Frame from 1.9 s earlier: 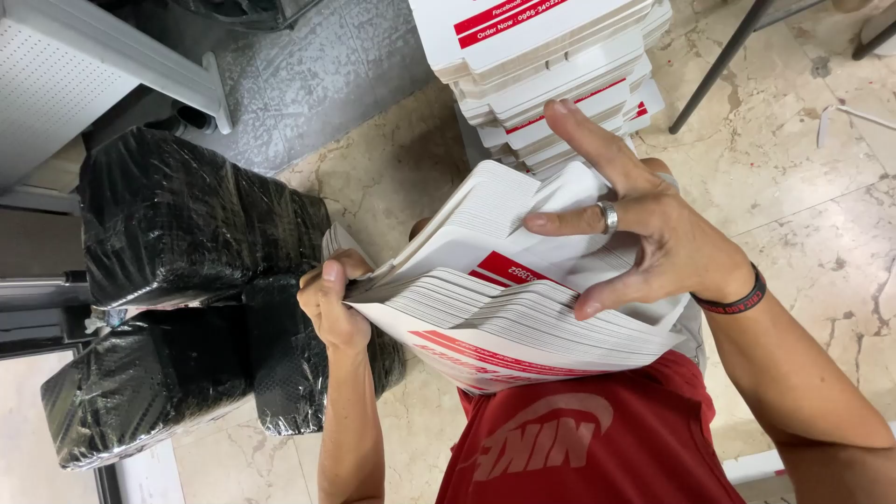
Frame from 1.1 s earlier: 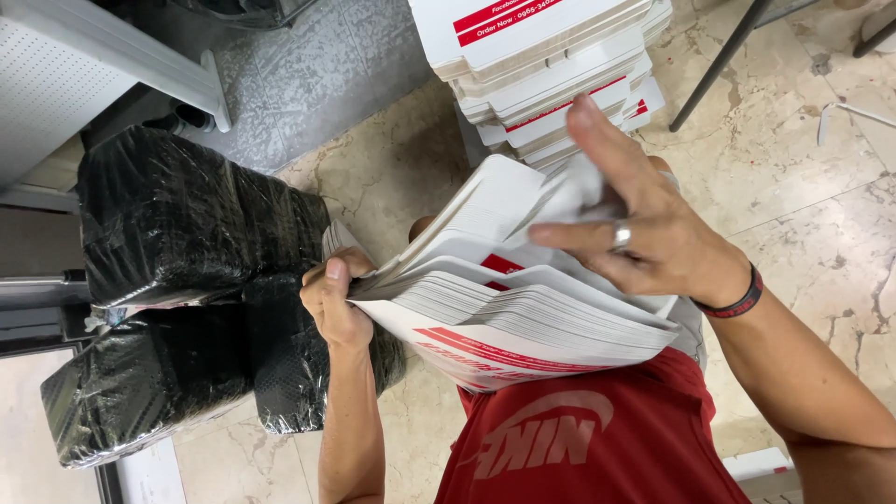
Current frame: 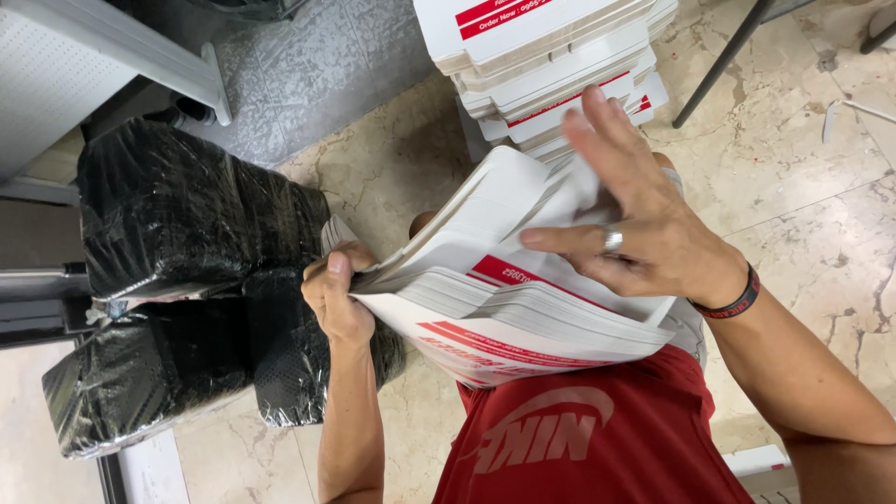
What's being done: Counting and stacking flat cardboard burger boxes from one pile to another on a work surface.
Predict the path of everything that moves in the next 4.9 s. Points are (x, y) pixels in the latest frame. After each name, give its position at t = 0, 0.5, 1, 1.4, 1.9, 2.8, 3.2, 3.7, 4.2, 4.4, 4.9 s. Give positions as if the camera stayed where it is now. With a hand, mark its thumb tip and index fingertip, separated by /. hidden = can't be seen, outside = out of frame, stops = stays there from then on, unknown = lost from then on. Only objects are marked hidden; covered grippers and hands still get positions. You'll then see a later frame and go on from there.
bundle of flat white and red burger boxes: (500, 287) (501, 286) (498, 288) (498, 285) (499, 286) (500, 278) (500, 279) (500, 277) (501, 276) (507, 276) (508, 265)
left hand: (338, 261)/(376, 281) (341, 257)/(376, 282) (340, 259)/(377, 282) (343, 253)/(376, 271) (340, 257)/(380, 280) (347, 236)/(387, 252) (345, 234)/(386, 252) (352, 237)/(391, 252) (352, 238)/(392, 259) (363, 222)/(402, 239) (584, 113)/(551, 148)
right hand: (560, 238)/(522, 235) (566, 303)/(526, 233) (563, 290)/(528, 235) (548, 228)/(519, 229) (561, 292)/(530, 232) (553, 282)/(525, 224) (543, 241)/(526, 219) (545, 288)/(514, 229) (544, 260)/(527, 235) (551, 241)/(550, 247) (637, 209)/(647, 196)

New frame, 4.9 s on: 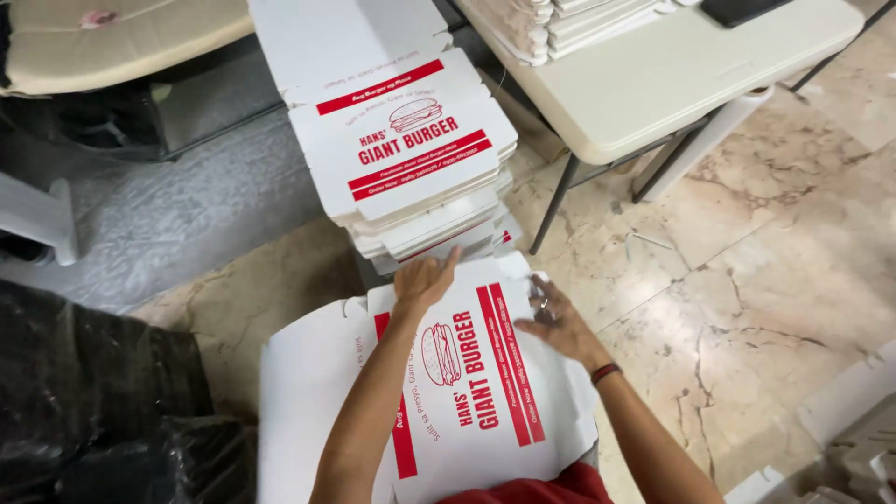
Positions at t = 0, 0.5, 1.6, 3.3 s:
bundle of flat white and red burger boxes: (413, 392) (397, 396) (436, 333) (403, 391)
thin batch of flat burger boxes: (427, 381) (410, 382) (553, 8) hidden
left hand: (462, 253)/(439, 279) (418, 288)/(423, 274) unknown
right hand: (516, 327)/(521, 315) (512, 311)/(503, 304) (573, 150)/(579, 136) (558, 305)/(599, 289)

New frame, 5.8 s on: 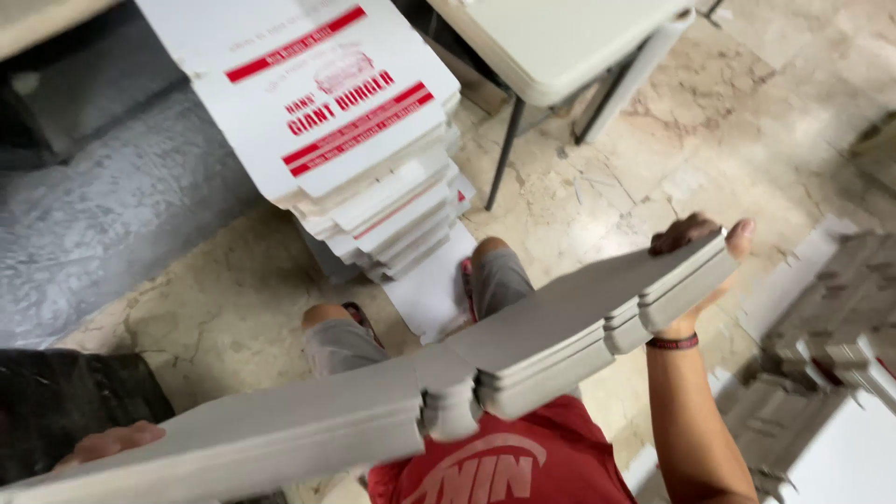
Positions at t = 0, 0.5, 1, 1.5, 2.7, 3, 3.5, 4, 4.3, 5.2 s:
bundle of flat white and red burger boxes: (413, 392) (406, 358) (443, 387) (444, 323) outside (296, 47) (301, 45) (303, 42) (297, 27) (289, 48)
right hand: (747, 225)/(677, 260) (731, 242)/(662, 218) (720, 281)/(653, 248) (694, 249)/(644, 228) (445, 106)/(439, 96) (405, 101)/(408, 128) (405, 108)/(411, 136) (453, 115)/(467, 139) (459, 79)/(456, 85) (549, 9)/(562, 41)

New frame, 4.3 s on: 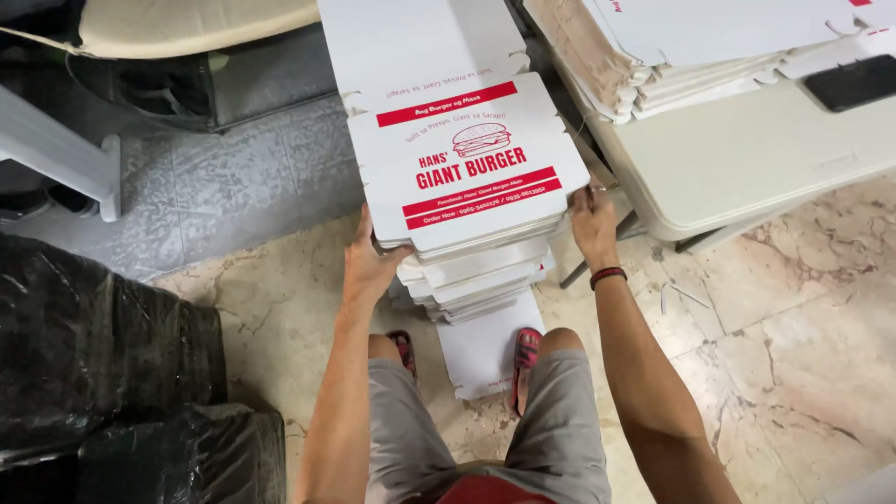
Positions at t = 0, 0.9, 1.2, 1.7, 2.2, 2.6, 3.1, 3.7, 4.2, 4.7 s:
second bundle of flat white and red burger boxes: (728, 25) (728, 25) (728, 25) (728, 25) (728, 25) (728, 25) (735, 6) outside (728, 56) (655, 177)
left hand: (418, 252)/(366, 207) (657, 93)/(657, 20) (650, 84)/(653, 36) (628, 93)/(656, 35) (629, 74)/(651, 33) (635, 69)/(652, 31) (641, 63)/(652, 31) (660, 10)/outside (692, 149)/(703, 144) (460, 246)/(480, 239)
right hand: (579, 184)/(574, 185) (693, 147)/(697, 179) (686, 152)/(687, 178) (692, 151)/(690, 177) (695, 149)/(694, 182) (697, 147)/(697, 182) (701, 145)/(699, 182) (704, 141)/(699, 179) outside/(821, 107) (774, 210)/(785, 186)

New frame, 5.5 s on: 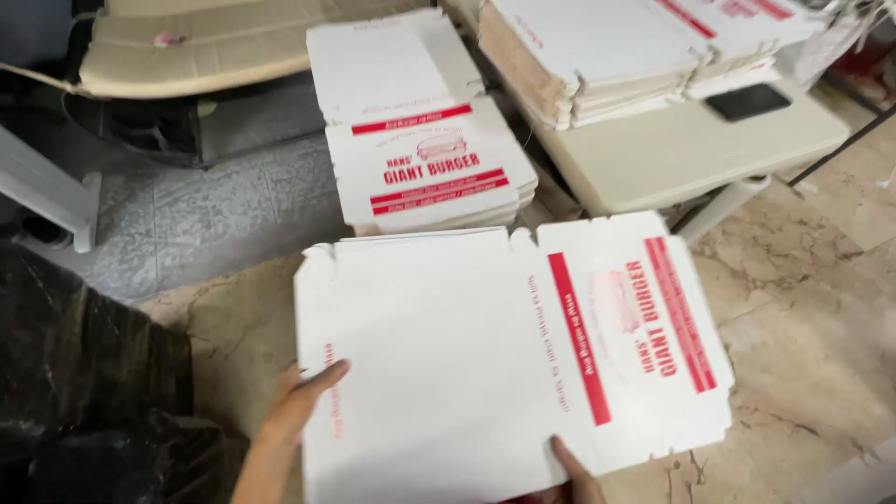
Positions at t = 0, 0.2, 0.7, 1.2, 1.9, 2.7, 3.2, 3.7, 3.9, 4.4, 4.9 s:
second bundle of flat white and red burger boxes: (511, 357) (453, 415) (448, 400) (446, 408) (433, 352) (469, 354) (418, 377) (422, 393) (429, 395) (438, 377) (475, 402)
left hand: (347, 365)/(346, 355) (312, 406)/(312, 405) (306, 332)/(266, 320) (372, 217)/(357, 203) (226, 389)/(223, 388) (278, 376)/(237, 345) (286, 361)/(264, 365) (279, 378)/(287, 392) (309, 378)/(319, 386) (343, 316)/(328, 300) (408, 267)/(418, 306)
right hand: (552, 437)/(561, 419) (511, 479)/(514, 467) (581, 321)/(615, 317) (564, 324)/(584, 337) (656, 316)/(657, 312) unknown

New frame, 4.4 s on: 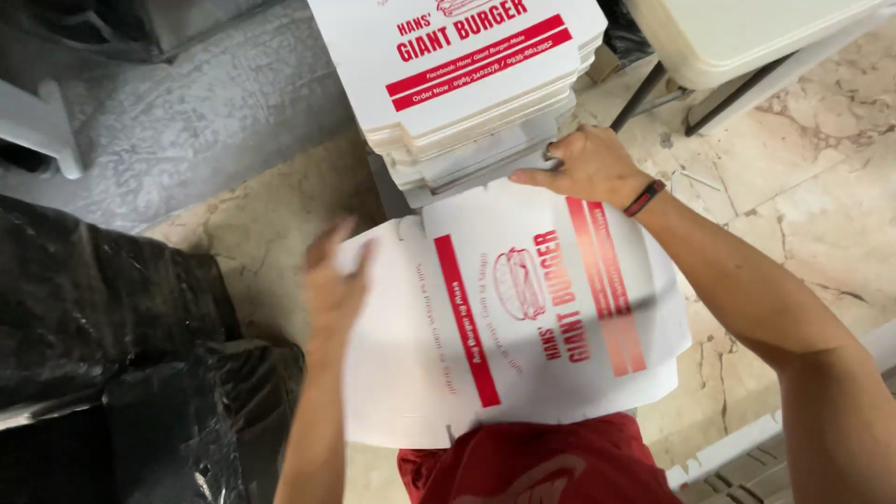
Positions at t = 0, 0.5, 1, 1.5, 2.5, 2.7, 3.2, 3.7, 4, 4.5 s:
second bundle of flat white and red burger boxes: (490, 315) (540, 361) (540, 388) (504, 411) (524, 405) (521, 402) (518, 391) stops
left hand: (368, 248)/(346, 230) (450, 203)/(462, 243) (356, 243)/(359, 297) (313, 281)/(331, 342) (333, 295)/(357, 349) (333, 295)/(358, 351) (335, 296)/(362, 350) (337, 292)/(360, 345) (339, 294)/(364, 346) (346, 292)/(366, 347)
right hand: (512, 184)/(559, 182) (484, 268)/(533, 242) (687, 407)/(639, 376) (598, 413)/(583, 407) (619, 465)/(582, 389) (611, 437)/(584, 385) (601, 362)/(577, 341) (602, 392)/(576, 359) (600, 411)/(575, 359) (610, 393)/(573, 369)

